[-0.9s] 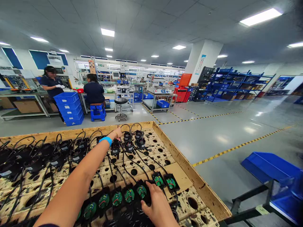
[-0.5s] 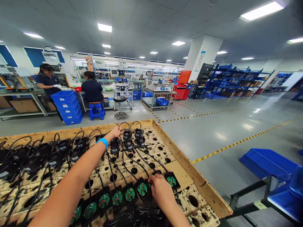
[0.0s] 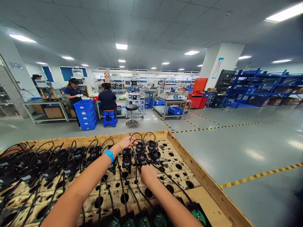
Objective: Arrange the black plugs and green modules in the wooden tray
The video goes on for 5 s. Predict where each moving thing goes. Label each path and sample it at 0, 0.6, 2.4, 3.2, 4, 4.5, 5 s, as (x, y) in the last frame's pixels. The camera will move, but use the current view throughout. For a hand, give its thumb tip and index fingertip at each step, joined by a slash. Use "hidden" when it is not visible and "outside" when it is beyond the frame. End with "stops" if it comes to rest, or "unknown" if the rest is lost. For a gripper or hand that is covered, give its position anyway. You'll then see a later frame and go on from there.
green circuit module in black housing: (199, 216) (199, 216) (199, 216) (171, 218) (189, 215) (201, 220) (195, 209)
green circuit module in black housing: (176, 206) (174, 208) (174, 208) outside (173, 216) (178, 203) (179, 207)
right hand: (145, 171)/(142, 172) (141, 171)/(141, 174) (162, 185)/(157, 183) outside/(164, 201) (191, 219)/(184, 206) outside/(202, 219) (200, 216)/(194, 202)

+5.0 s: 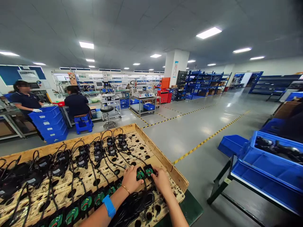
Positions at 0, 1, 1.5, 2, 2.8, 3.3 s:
green circuit module in black housing: (149, 171) (145, 177) (145, 177) hidden hidden hidden
green circuit module in black housing: (140, 175) (138, 181) (138, 181) hidden hidden hidden
left hand: (143, 181)/(140, 166) outside unknown

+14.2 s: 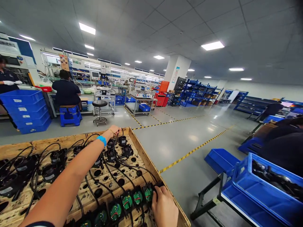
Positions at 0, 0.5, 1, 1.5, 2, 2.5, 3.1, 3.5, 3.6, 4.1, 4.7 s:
green circuit module with cable: (149, 194) (148, 193) (148, 192) (152, 181) (152, 187) (158, 183) (155, 185) (155, 184) (155, 185) stops
green circuit module with cable: (138, 197) (138, 197) (138, 197) (138, 197) (138, 197) (138, 197) (149, 192) stops
left hand: (123, 129)/(121, 132) (117, 136)/(116, 134) (124, 158)/(125, 159) (123, 138)/(128, 139) (121, 130)/(123, 132) (121, 137)/(124, 134) (151, 206)/(154, 176) (152, 194)/(152, 172) (152, 192)/(151, 171) (145, 208)/(146, 184) outside
right hand: (158, 193)/(154, 189) (158, 194)/(153, 188) (157, 193)/(153, 187) (154, 192)/(148, 184) (156, 194)/(150, 188) (156, 192)/(152, 183) (163, 211)/(160, 198) outside outside outside outside

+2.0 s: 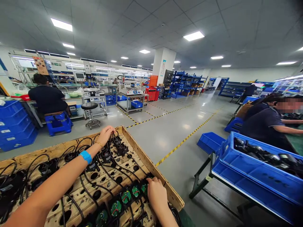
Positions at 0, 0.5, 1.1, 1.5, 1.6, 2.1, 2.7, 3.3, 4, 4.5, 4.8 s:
green circuit module with cable: (150, 178) (154, 174) (151, 176) (152, 175) (152, 176) (153, 178) (153, 178) (153, 178) (141, 163) (144, 168) (143, 169)
bundled black power cord: (174, 214) (174, 214) (172, 220) (171, 223) (168, 223) outside (174, 226) outside (154, 202) stops
left hand: (113, 130)/(115, 132) (114, 137)/(117, 133) (149, 196)/(150, 169) (150, 184)/(148, 165) (150, 183)/(147, 164) (144, 199)/(144, 177) outside (143, 209)/(141, 208) (140, 172)/(139, 158) (146, 173)/(142, 161) outside/(132, 205)
right hand: (153, 184)/(148, 180) (153, 182)/(149, 175) (161, 198)/(157, 187) outside/(171, 213) outside/(168, 213) outside/(168, 217) (178, 225)/(174, 214) outside/(156, 217) (154, 208)/(153, 195) (158, 217)/(155, 202) (154, 214)/(153, 209)

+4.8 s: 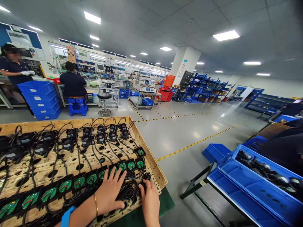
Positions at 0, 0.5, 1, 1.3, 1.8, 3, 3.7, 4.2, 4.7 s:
left hand: (123, 207)/(127, 173) (121, 204)/(124, 176) (125, 196)/(128, 181) (121, 197)/(128, 181) (124, 199)/(124, 177) (106, 165)/(115, 158) (117, 122)/(118, 121) (118, 121)/(119, 122) (118, 124)/(118, 123)
right hand: (142, 185)/(143, 182) (148, 153)/(143, 148) (141, 146)/(138, 144) (143, 147)/(138, 143) (152, 172)/(150, 166) (133, 132)/(132, 132) (132, 131)/(133, 127) unknown

